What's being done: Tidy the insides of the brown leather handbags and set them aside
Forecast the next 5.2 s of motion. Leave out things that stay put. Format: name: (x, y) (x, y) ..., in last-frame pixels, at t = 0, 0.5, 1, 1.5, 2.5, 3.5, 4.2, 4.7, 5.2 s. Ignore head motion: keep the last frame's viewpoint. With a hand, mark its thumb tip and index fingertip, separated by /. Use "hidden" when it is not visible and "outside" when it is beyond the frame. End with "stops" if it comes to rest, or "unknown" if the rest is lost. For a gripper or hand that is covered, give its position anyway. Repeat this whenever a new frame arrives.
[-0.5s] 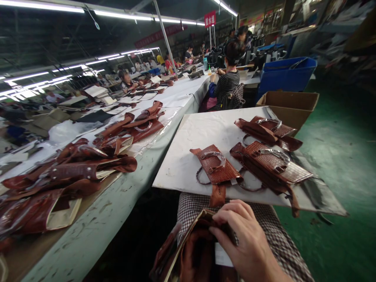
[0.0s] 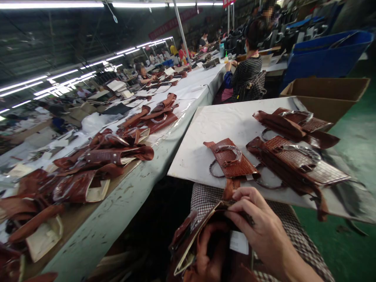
brown leather handbag: (210, 247) (203, 256) (201, 257) (206, 248) (209, 244) (209, 239) (203, 239) (194, 246) (196, 244)
right hand: (231, 211)/(232, 215) (220, 210)/(224, 217) (222, 211)/(224, 219) (224, 207)/(229, 217) (222, 214)/(225, 224) (225, 216)/(233, 223) (220, 211)/(219, 205) (215, 204)/(207, 206) (210, 205)/(203, 212)

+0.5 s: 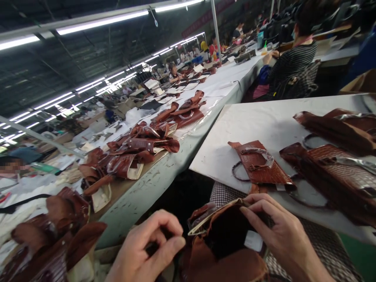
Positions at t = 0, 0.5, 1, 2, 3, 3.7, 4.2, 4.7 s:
brown leather handbag: (224, 247) (222, 247) (228, 240) (231, 238) (232, 234) (225, 232) (215, 236) (218, 233)
left hand: (183, 240)/(180, 243) (203, 236)/(200, 231) (206, 222)/(208, 227) (230, 211)/(226, 218) (231, 206)/(224, 217) (231, 206)/(235, 212) (196, 218)/(196, 228) (217, 213)/(224, 202)
right hand: (245, 210)/(249, 219) (247, 211)/(249, 220) (249, 208)/(254, 220) (248, 214)/(250, 225) (250, 217)/(260, 226) (245, 211)/(244, 206) (240, 204)/(230, 203) (235, 203)/(227, 207)

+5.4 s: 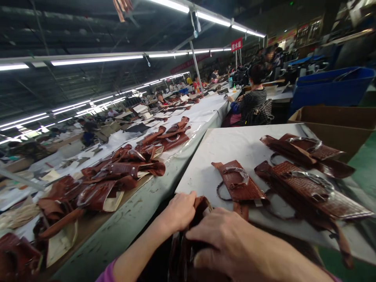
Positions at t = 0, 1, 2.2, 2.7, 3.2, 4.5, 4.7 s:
brown leather handbag: (193, 247) (223, 234) hidden hidden (180, 255) (192, 243) (192, 245)
right hand: (199, 251)/(192, 245) (245, 209)/(228, 199) unknown

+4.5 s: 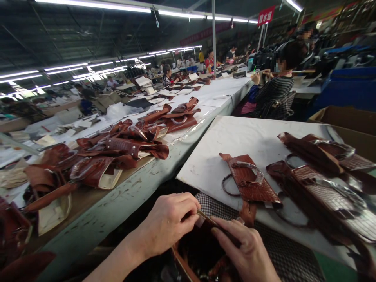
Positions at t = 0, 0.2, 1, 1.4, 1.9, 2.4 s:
brown leather handbag: (204, 252) (205, 255) (190, 272) (189, 267) (190, 269) outside
left hand: (194, 216)/(193, 224) (194, 215)/(193, 223) (182, 244)/(189, 218) (178, 233)/(179, 230) (181, 229)/(182, 238) (189, 237)/(190, 237)
right hand: (217, 232)/(209, 221) (218, 233)/(210, 223) (197, 239)/(191, 233) (199, 237)/(190, 233) (202, 237)/(192, 237) (198, 249)/(188, 252)

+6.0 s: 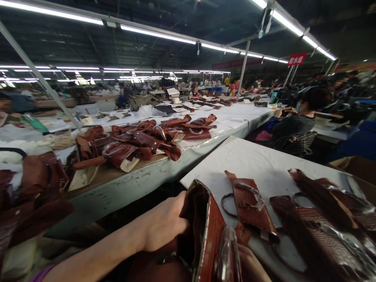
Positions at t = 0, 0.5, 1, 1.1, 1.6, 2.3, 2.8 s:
brown leather handbag: (197, 244) (189, 239) (205, 233) (209, 235) (209, 247) (200, 254) (204, 249)
left hand: (186, 226)/(193, 215) (195, 230)/(200, 221) (190, 224)/(198, 222) (192, 228)/(201, 224) (195, 237)/(201, 234) (188, 244)/(186, 249) (199, 217)/(199, 222)
right hand: (232, 235)/(229, 242) (210, 270)/(204, 249) (222, 227)/(226, 210) (225, 226)/(226, 210) (214, 216)/(213, 218) (200, 212)/(202, 213) (203, 211)/(205, 213)

